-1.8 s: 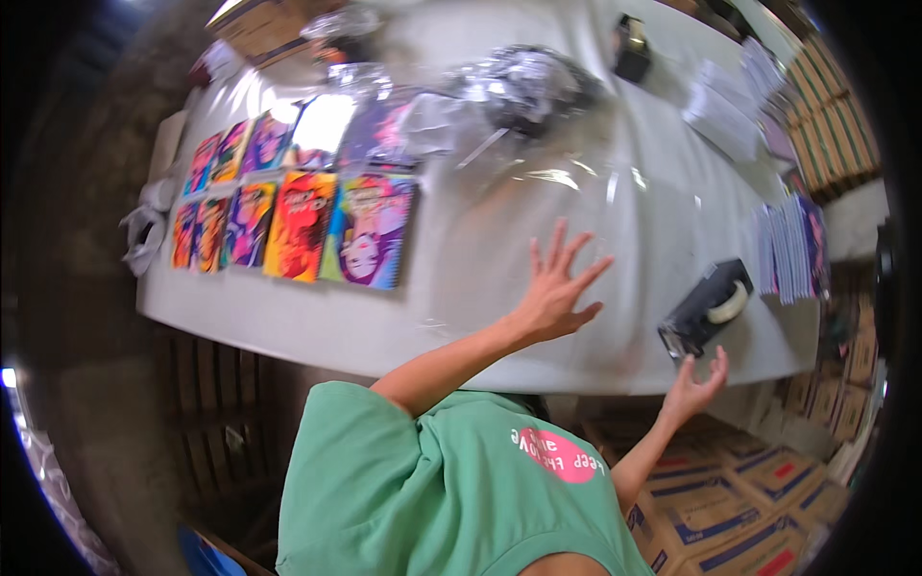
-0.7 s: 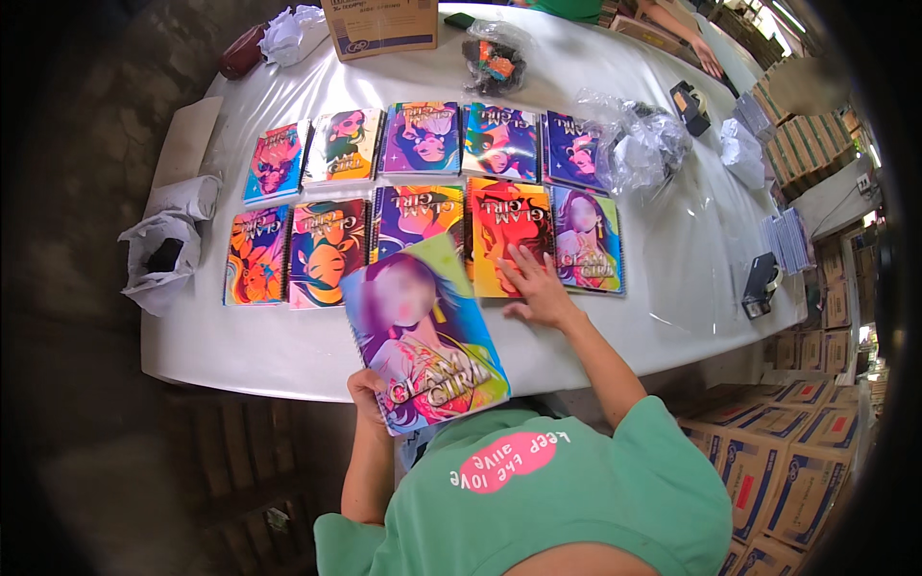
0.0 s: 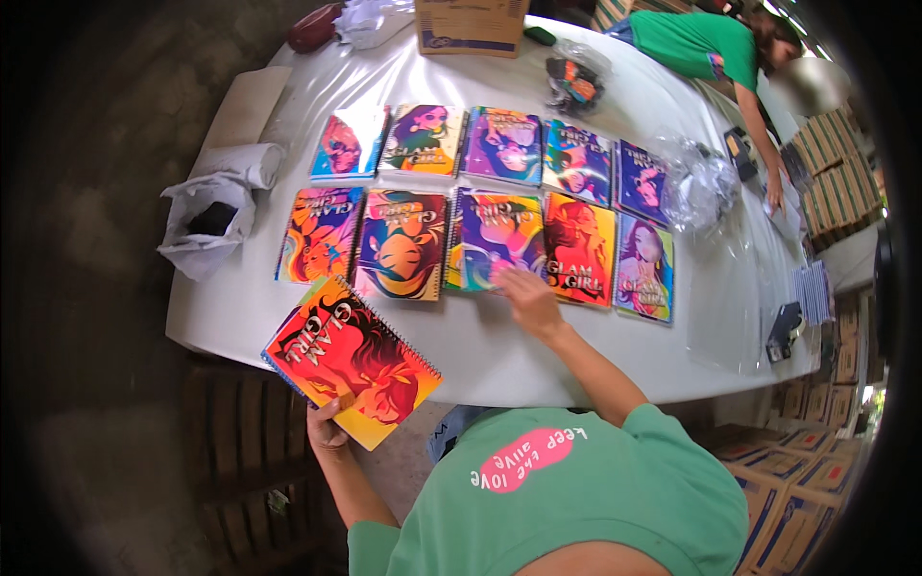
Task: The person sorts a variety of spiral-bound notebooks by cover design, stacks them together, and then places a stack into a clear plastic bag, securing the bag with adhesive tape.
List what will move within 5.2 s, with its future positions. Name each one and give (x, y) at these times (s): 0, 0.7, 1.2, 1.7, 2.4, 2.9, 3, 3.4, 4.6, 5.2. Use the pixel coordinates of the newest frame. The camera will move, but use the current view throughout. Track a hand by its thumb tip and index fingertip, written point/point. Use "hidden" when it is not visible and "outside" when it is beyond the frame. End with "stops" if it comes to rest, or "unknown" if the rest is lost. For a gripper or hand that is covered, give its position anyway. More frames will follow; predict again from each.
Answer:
stack of spiral notebooks: (350, 363) (392, 410) (372, 383) (367, 366) (343, 365) (381, 362) (378, 362) (338, 330) (411, 275) (446, 274)
green and purple spiral notebook: (399, 343) (340, 355) hidden hidden hidden hidden hidden hidden hidden hidden
red and orange spiral notebook: (350, 363) (417, 362) (423, 361) (415, 333) (425, 321) (433, 312) (423, 315) hidden hidden hidden
purple and teal moon spiral notebook: (497, 240) (392, 416) hidden hidden hidden hidden hidden hidden hidden hidden
spiral notebook with orange face cover: (402, 245) (406, 238) (373, 387) (369, 370) hidden hidden hidden hidden hidden hidden
orange and pink spiral notebook: (320, 235) (320, 235) (323, 230) (290, 241) (289, 287) (380, 375) (376, 380) (338, 342) hidden hidden
pink and blue spiral notebook: (350, 141) (350, 141) (350, 141) (350, 141) (350, 141) (350, 141) (346, 144) (319, 227) (446, 346) hidden
cream and yellow spiral notebook: (422, 140) (422, 140) (422, 140) (422, 140) (422, 140) (422, 140) (422, 140) (422, 140) (397, 223) hidden
lilac spiral notebook: (503, 145) (503, 145) (503, 145) (503, 145) (503, 145) (503, 145) (503, 145) (503, 145) (503, 145) (452, 217)
left hand: (336, 402)/(329, 366) (350, 440)/(352, 412) (346, 416)/(344, 397) (328, 393)/(334, 380) (309, 377)/(318, 364) (318, 364)/(329, 349) (321, 374)/(332, 359) (304, 340)/(318, 325) (366, 286)/(387, 273) (394, 281)/(418, 271)
right hand: (503, 290)/(502, 267) (413, 284)/(401, 265) (302, 278)/(300, 248) (307, 195)/(298, 188) (297, 298)/(280, 303) (301, 219)/(280, 215) (325, 168)/(314, 148) (340, 267)/(313, 253) (449, 252)/(425, 244) (465, 296)/(445, 279)

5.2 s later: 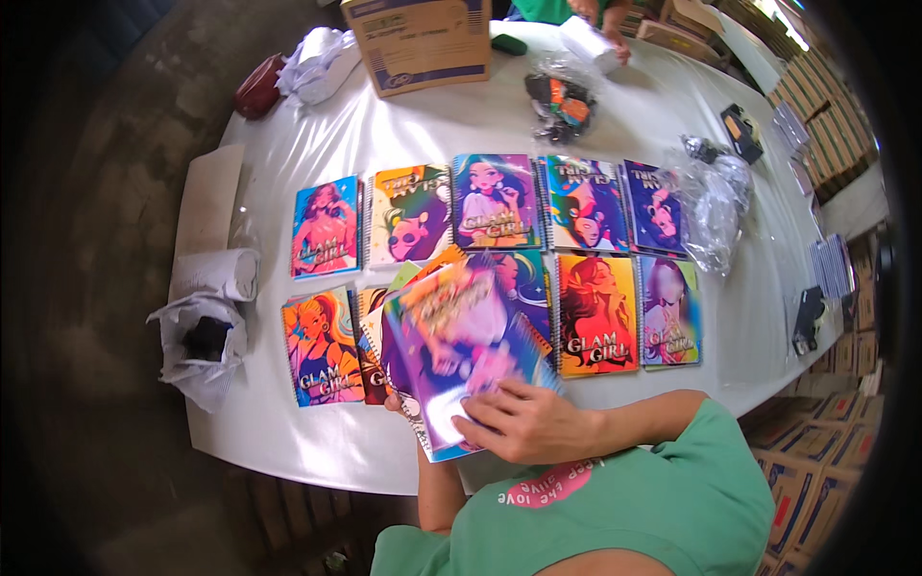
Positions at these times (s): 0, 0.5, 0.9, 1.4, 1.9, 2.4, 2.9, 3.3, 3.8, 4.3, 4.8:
stack of spiral notebooks: (461, 360) (472, 390) (511, 380) (541, 374) (633, 349) (781, 327) (775, 320) (774, 314) (757, 297) stops
clear plastic bag: hidden hidden hidden (811, 290) (811, 290) (811, 290) (811, 290) (811, 290) (763, 307) (768, 312) (760, 316)
lilac spiral notebook: (461, 346) (472, 396) hidden hidden hidden hidden hidden hidden hidden hidden hidden
blue and teal spiral notebook: (583, 203) (569, 207) (525, 374) (530, 368) hidden hidden hidden hidden hidden hidden hidden
dark purple spiral notebook: (655, 206) (655, 206) (655, 206) (650, 197) (632, 343) hidden hidden hidden hidden hidden hidden
left hand: (408, 379)/(431, 361) (410, 399)/(435, 379) (450, 384)/(477, 364) (477, 381)/(506, 362) (590, 350)/(616, 340) (739, 306)/(741, 295) (770, 339)/(760, 297) (775, 333)/(761, 302) (711, 320)/(700, 296) (720, 311)/(696, 273) (715, 292)/(695, 290)
right hand: (490, 430)/(466, 419) (587, 230)/(579, 210) (571, 289)/(555, 283) (677, 234)/(678, 217) (741, 359)/(748, 344) (808, 350)/(814, 306) (772, 344)/(786, 297) (770, 338)/(779, 305) (768, 306)/(756, 303) stops

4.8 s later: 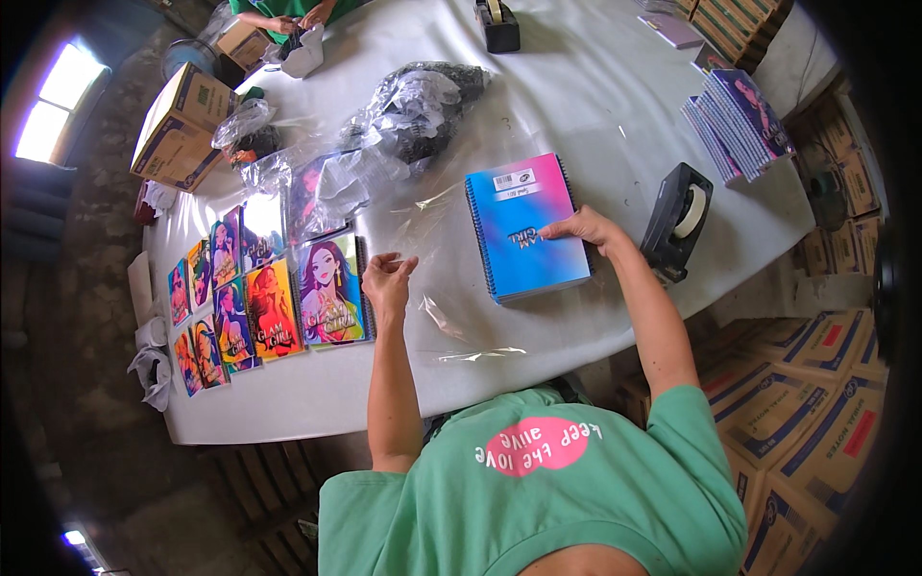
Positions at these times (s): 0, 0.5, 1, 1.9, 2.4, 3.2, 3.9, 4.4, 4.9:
clear plastic bag: (461, 266) (474, 256) (525, 236) (512, 210) (516, 231) (542, 237) (524, 227) (514, 226) (500, 222)
left hand: (409, 250)/(395, 254) (430, 254)/(421, 242) (536, 250)/(518, 177) (460, 121)/(451, 95) (520, 273)/(512, 215) (527, 269)/(518, 210) (525, 263)/(539, 209) (529, 274)/(527, 216) (543, 274)/(511, 204)
right hand: (544, 234)/(547, 228) (541, 235)/(543, 230) (536, 236)/(546, 231) (530, 247)/(569, 194) (610, 238)/(646, 230) (651, 234)/(664, 218) (547, 247)/(549, 238) (541, 240)/(498, 214) (531, 243)/(509, 223)

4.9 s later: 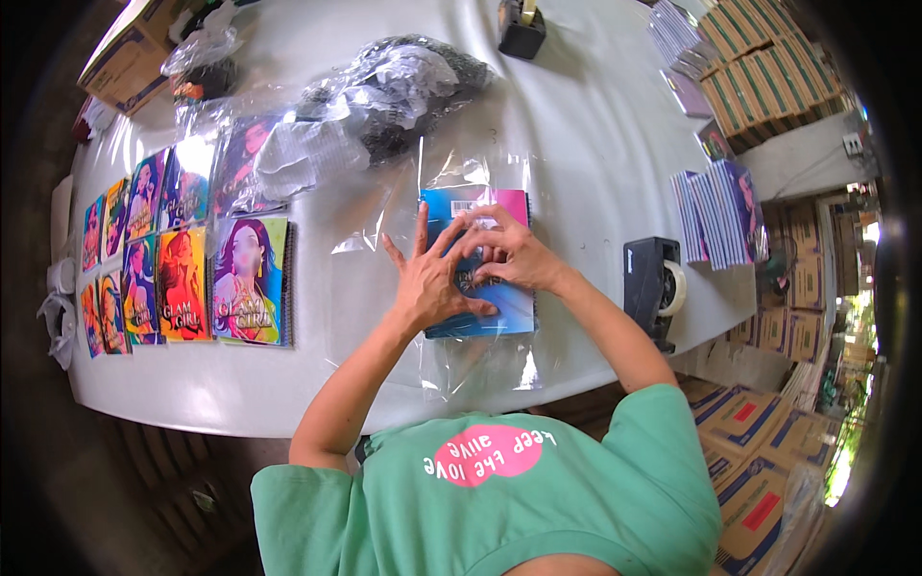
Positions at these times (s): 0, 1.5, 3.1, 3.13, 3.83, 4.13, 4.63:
stack of spiral notebooks: (477, 262) (472, 259) (487, 310) (488, 309) (499, 309) (494, 301) (492, 304)
clear plastic bag: (475, 274) (468, 269) (490, 341) (490, 340) (494, 328) (496, 322) (486, 324)
left hand: (489, 315)/(476, 230) (460, 280)/(455, 213) (437, 340)/(484, 339) (436, 342)/(484, 340) (440, 411)/(495, 321) (413, 395)/(491, 329) (412, 381)/(501, 336)
right hand: (485, 280)/(469, 253) (568, 313)/(586, 242) (524, 369)/(570, 311) (521, 369)/(564, 313) (641, 342)/(681, 302) (662, 327)/(652, 332) (657, 335)/(657, 321)

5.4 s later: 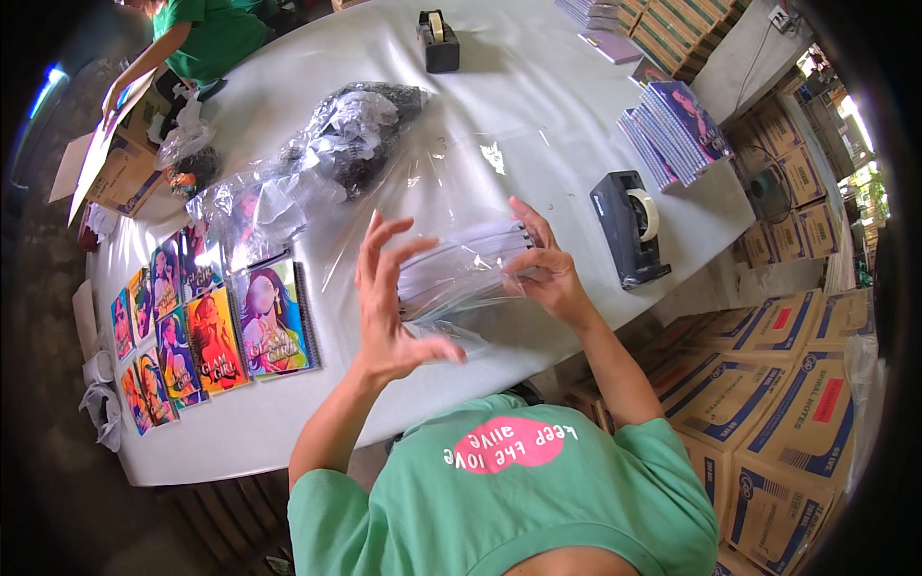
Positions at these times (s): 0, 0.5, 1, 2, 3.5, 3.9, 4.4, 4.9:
stack of spiral notebooks: (461, 271) (464, 265) (457, 279) (465, 273) (467, 270) (467, 275) (477, 274) (442, 294)
clear plastic bag: (464, 281) (463, 277) (457, 272) (463, 278) (462, 284) (464, 285) (484, 280) (449, 306)
left hand: (472, 306)/(450, 264) (466, 295)/(456, 269) (426, 228)/(412, 195) (455, 293)/(463, 262) (448, 308)/(466, 289) (450, 288)/(439, 232) (491, 266)/(474, 152) (436, 339)/(399, 293)
right hand: (506, 296)/(501, 265) (504, 294)/(500, 254) (486, 244)/(482, 200) (501, 282)/(485, 280) (469, 293)/(461, 321) (460, 303)/(467, 333) (437, 363)/(404, 341) (504, 345)/(495, 260)

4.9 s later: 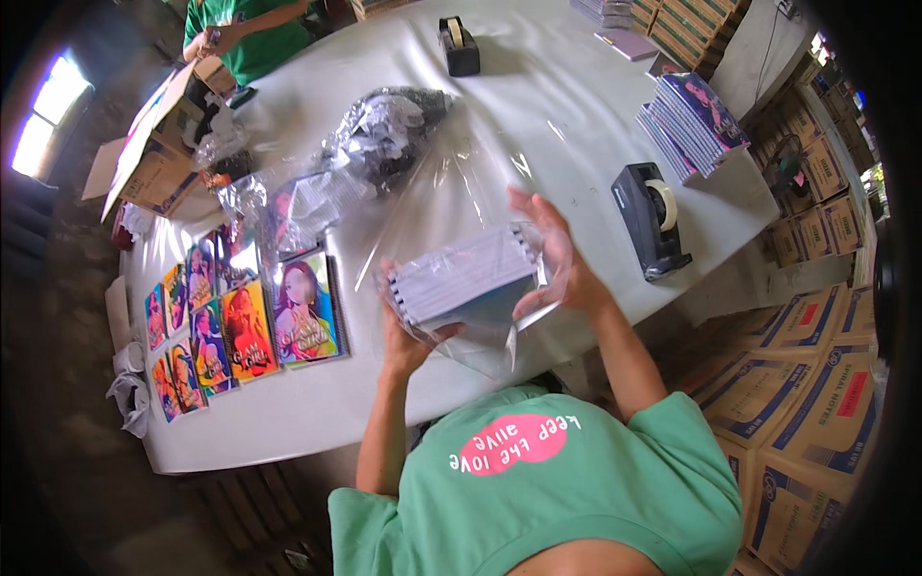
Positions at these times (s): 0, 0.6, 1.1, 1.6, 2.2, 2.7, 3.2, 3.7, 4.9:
stack of spiral notebooks: (461, 279) (457, 274) (454, 277) (447, 267) (464, 267) (460, 270) (461, 275) (445, 264) (461, 272)
clear plastic bag: (468, 291) (456, 285) (456, 290) (456, 285) (464, 280) (461, 284) (460, 282) (445, 264) (458, 262)
left hand: (458, 326)/(422, 282) (409, 343)/(359, 308) (432, 333)/(411, 278) (431, 320)/(437, 288) (413, 355)/(470, 270) (410, 352)/(468, 275) (427, 337)/(478, 272) (431, 320)/(422, 246) (432, 255)/(426, 241)
right hand: (519, 325)/(508, 242) (510, 316)/(500, 259) (517, 323)/(485, 266) (520, 311)/(466, 291) (674, 232)/(677, 243) (688, 273)/(692, 267) (498, 240)/(480, 159) (466, 297)/(471, 306) (464, 241)/(465, 236)

